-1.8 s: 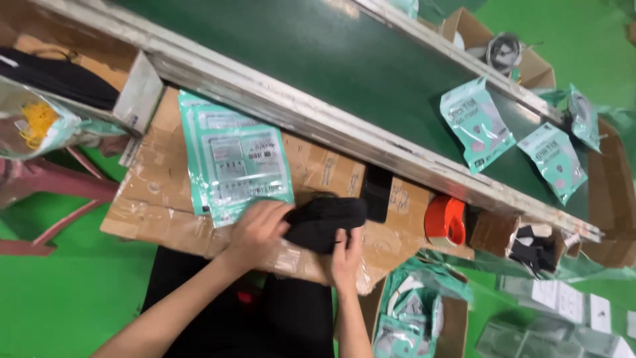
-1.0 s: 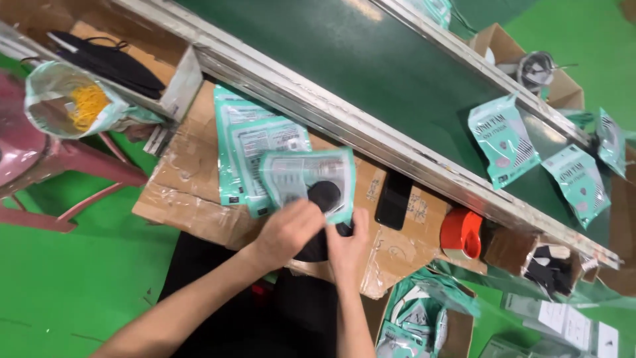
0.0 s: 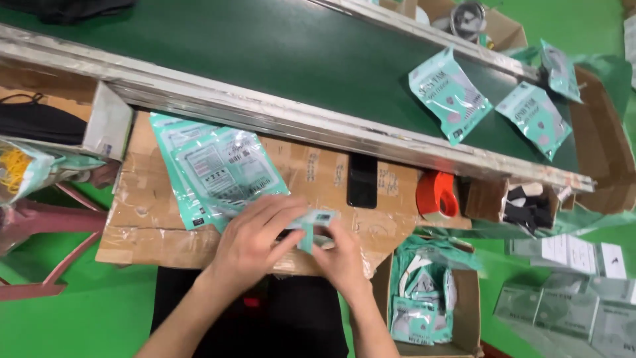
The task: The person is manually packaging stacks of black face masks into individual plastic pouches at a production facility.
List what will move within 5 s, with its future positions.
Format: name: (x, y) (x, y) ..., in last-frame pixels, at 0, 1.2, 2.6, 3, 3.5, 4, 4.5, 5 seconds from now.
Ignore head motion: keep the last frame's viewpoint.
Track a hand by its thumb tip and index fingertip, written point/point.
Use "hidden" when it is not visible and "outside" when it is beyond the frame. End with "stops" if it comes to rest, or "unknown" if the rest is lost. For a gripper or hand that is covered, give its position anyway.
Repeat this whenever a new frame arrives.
stack of black face masks: (293, 237) (294, 253) hidden hidden hidden hidden hidden hidden
stack of black face masks: (75, 8) (75, 8) (300, 131) (307, 222) (300, 219) (286, 214) (286, 230) (272, 240)
teal plastic pouch: (298, 227) (308, 240) (447, 87) stops
left hand: (301, 231)/(299, 209) (295, 227)/(295, 218) (283, 127)/(299, 114) (302, 260)/(283, 191) (271, 226)/(266, 203) (246, 228)/(250, 208) (252, 224)/(253, 215) (255, 218)/(252, 215)
right hand: (307, 236)/(315, 220) (324, 228)/(321, 217) (355, 204)/(389, 178) (308, 243)/(334, 201) (323, 221)/(329, 202) (310, 203)/(308, 194) (314, 212)/(307, 203) (291, 220)/(297, 214)

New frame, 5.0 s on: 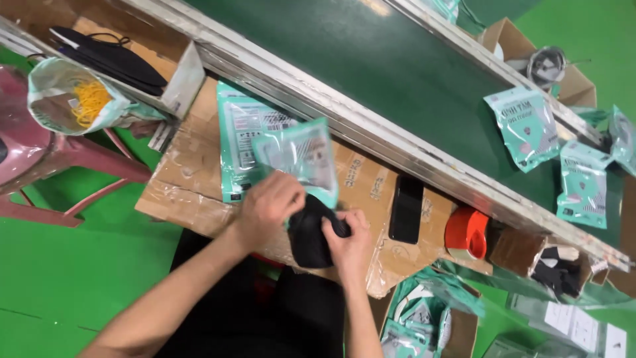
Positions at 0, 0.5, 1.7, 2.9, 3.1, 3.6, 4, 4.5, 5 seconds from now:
stack of black face masks: (314, 231) (334, 211) (351, 262) hidden hidden hidden hidden hidden hidden
stack of black face masks: hidden hidden outside (401, 161) (410, 239) (360, 227) (361, 218) (365, 219) (305, 182)
teal plastic pouch: (297, 161) (320, 175) (364, 256) (516, 145) stops
left hand: (304, 205)/(303, 202) (315, 212)/(310, 200) (327, 230)/(329, 219) (385, 181)/(406, 179) (363, 248)/(392, 195) (340, 248)/(345, 192) (344, 237)/(348, 185) (293, 195)/(297, 185) (283, 176)/(289, 159)
right hand: (328, 218)/(335, 214) (345, 217)/(353, 206) (396, 244)/(397, 237) (407, 211)/(444, 184) (380, 245)/(406, 220) (344, 246)/(398, 205) (362, 236)/(379, 214) (372, 231)/(382, 217) (326, 178)/(325, 166)

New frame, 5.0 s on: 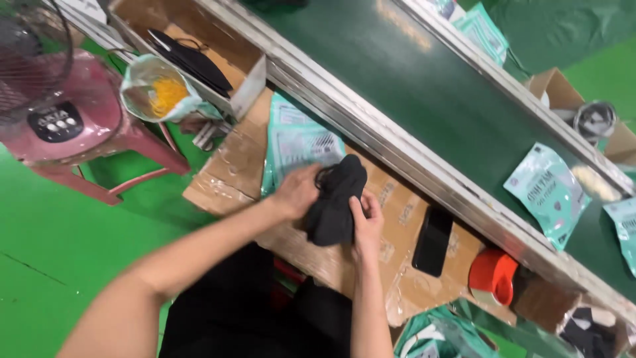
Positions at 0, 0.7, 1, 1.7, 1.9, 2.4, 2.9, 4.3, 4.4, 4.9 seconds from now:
stack of black face masks: (336, 201) (355, 227) (355, 207) (334, 242) (342, 246) (360, 242) (357, 263) hidden hidden hidden
stack of black face masks: hidden hidden hidden hidden hidden (325, 40) (325, 40) (381, 54) (415, 80) (375, 237)
teal plastic pouch: (306, 154) (352, 182) (331, 160) (341, 246) (341, 244) (372, 238) (366, 261) (580, 206) stops
left hand: (313, 193)/(321, 178) (328, 213)/(322, 186) (335, 213)/(333, 200) (371, 242)/(374, 233) (368, 230)/(372, 223) (347, 212)/(347, 207) (339, 219)/(339, 218) (380, 80)/(393, 62) (397, 89)/(409, 79) (350, 273)/(359, 201)
right hand: (353, 201)/(354, 189) (365, 226)/(375, 215) (356, 239)/(358, 234) (366, 257)/(362, 252) (359, 262)/(366, 260) (416, 258)/(434, 250) (416, 255)/(417, 257) (434, 247)/(445, 230) (441, 241)/(467, 221) (361, 260)/(407, 230)

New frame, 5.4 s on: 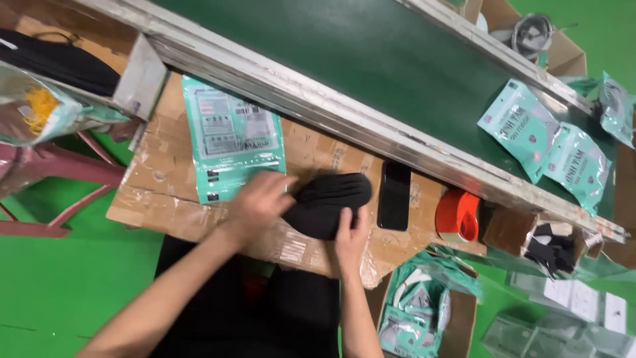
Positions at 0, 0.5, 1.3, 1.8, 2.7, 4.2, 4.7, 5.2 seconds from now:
stack of black face masks: (328, 204) (281, 188) (315, 201) (307, 195) (312, 263) hidden hidden hidden
stack of black face masks: hidden hidden hidden hidden (253, 11) (330, 215) (340, 207) (286, 208)
teal plastic pouch: (236, 131) (231, 143) (286, 164) (317, 197) (342, 264) (518, 149) stops
left hand: (284, 197)/(286, 178) (255, 175)/(265, 159) (299, 206)/(292, 189) (327, 264)/(331, 257) (314, 225)/(313, 221) (311, 252)/(309, 180) (276, 201)/(273, 178) (266, 193)/(268, 184)
right hand: (347, 209)/(358, 192) (298, 176)/(301, 163) (331, 204)/(343, 193) (337, 222)/(340, 213) (368, 229)/(370, 230) (324, 234)/(358, 198) (357, 210)/(357, 197) (299, 197)/(299, 189)

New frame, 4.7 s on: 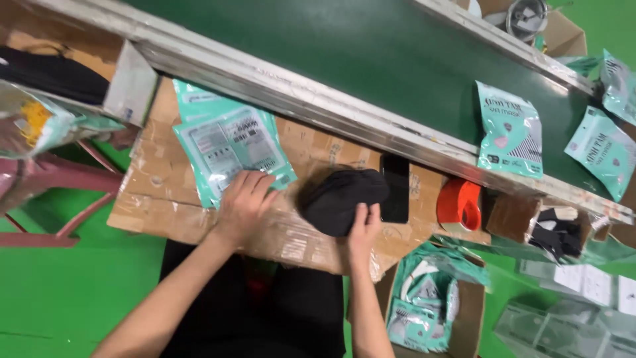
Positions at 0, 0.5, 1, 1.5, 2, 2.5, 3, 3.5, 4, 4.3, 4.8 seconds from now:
stack of black face masks: (343, 201) (289, 204) (312, 205) (336, 156) (288, 237) (295, 266) (315, 240) hidden hidden hidden hidden
stack of black face masks: hidden hidden hidden hidden outside outside outside outside (381, 232) (337, 215) (335, 201)
teal plastic pouch: (234, 151) (239, 151) (298, 164) (314, 160) (307, 233) (314, 253) (331, 223) (538, 126) stops
left hand: (279, 196)/(275, 174) (268, 189)/(270, 180) (289, 206)/(273, 178) (321, 219)/(322, 210) (311, 234)/(312, 221) (296, 224)/(291, 221) (317, 220)/(316, 208) (240, 9)/outside (342, 242)/(357, 174) (322, 244)/(323, 172) (312, 217)/(311, 182)
right hand: (360, 204)/(360, 191) (302, 192)/(302, 184) (326, 197)/(334, 198) (327, 207)/(327, 201) (351, 223)/(364, 207) (364, 219)/(364, 215) (343, 219)/(353, 207) (373, 187)/(385, 169) (374, 220)/(371, 205) (335, 233)/(373, 186) (351, 214)/(359, 196)

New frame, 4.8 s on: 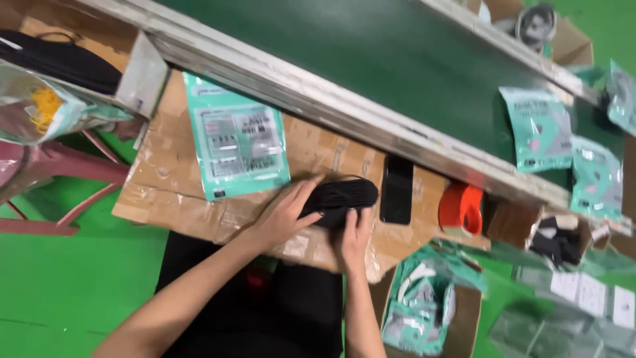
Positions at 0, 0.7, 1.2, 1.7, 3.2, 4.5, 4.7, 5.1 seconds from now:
stack of black face masks: (338, 200) (290, 216) (310, 203) (314, 161) (416, 180) hidden hidden hidden
stack of black face masks: hidden hidden hidden hidden outside (394, 218) (403, 205) (375, 219)
black face mask: hidden hidden hidden hidden hidden outside outside (370, 205)
teal plastic pouch: (240, 146) (251, 170) (298, 157) (298, 167) (446, 182) (568, 148) stops
left hand: (315, 215)/(315, 181) (266, 193)/(270, 186) (291, 205)/(287, 189) (323, 268)/(320, 264) (298, 187)/(295, 150) (375, 188)/(388, 169) (269, 21)/outside (353, 195)/(353, 183)
right hand: (354, 214)/(362, 198) (300, 206)/(303, 201) (321, 199)/(329, 189) (328, 211)/(326, 212) (452, 200)/(477, 201) (374, 188)/(396, 167) (384, 210)/(399, 197) (363, 215)/(389, 193)

